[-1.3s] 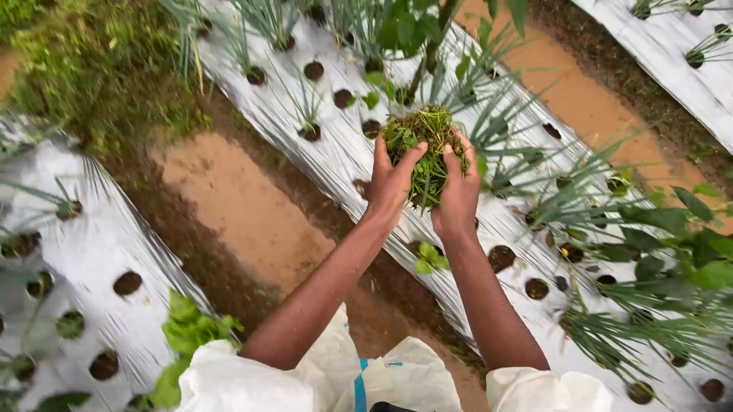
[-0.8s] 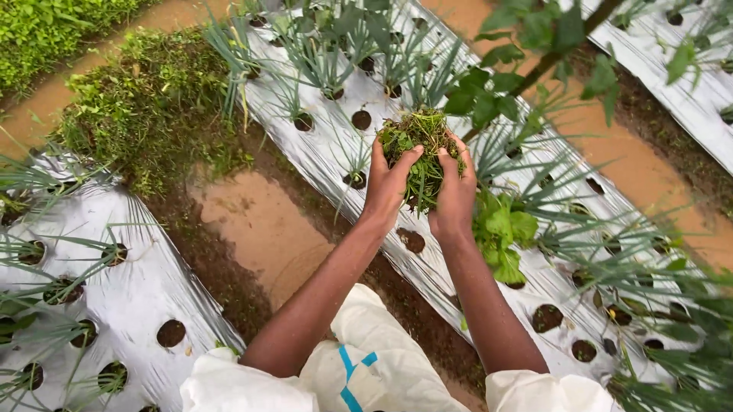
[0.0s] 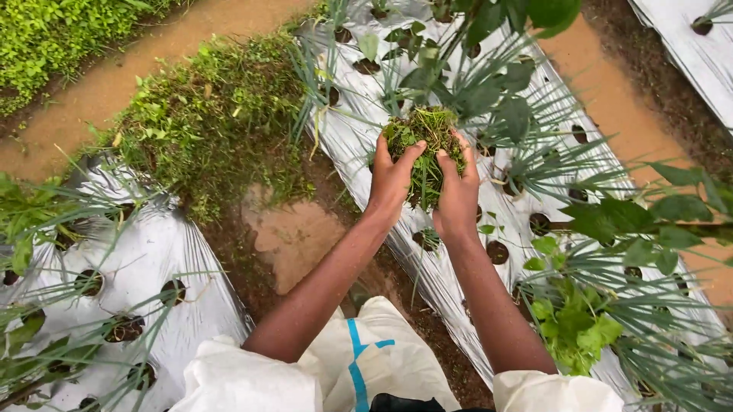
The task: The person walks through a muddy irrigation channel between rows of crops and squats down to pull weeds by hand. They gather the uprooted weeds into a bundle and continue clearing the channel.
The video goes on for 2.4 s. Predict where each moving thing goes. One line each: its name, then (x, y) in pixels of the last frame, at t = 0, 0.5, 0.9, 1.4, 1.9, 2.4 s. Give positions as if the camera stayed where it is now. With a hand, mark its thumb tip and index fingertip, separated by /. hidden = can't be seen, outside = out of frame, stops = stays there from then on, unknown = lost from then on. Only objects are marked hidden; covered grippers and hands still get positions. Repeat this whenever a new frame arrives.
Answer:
bundle of green weeds: (423, 152) (272, 65) (169, 39) hidden hidden hidden
left hand: (426, 143)/(385, 137) (260, 43)/(246, 62) (169, 39)/(145, 25) (187, 167)/(182, 171) (277, 163)/(277, 164) (328, 211)/(324, 208)
right hand: (443, 152)/(459, 127) (278, 58)/(302, 48) (184, 49)/(195, 20) (356, 180)/(373, 179) (399, 293)/(405, 288) outside/(395, 408)

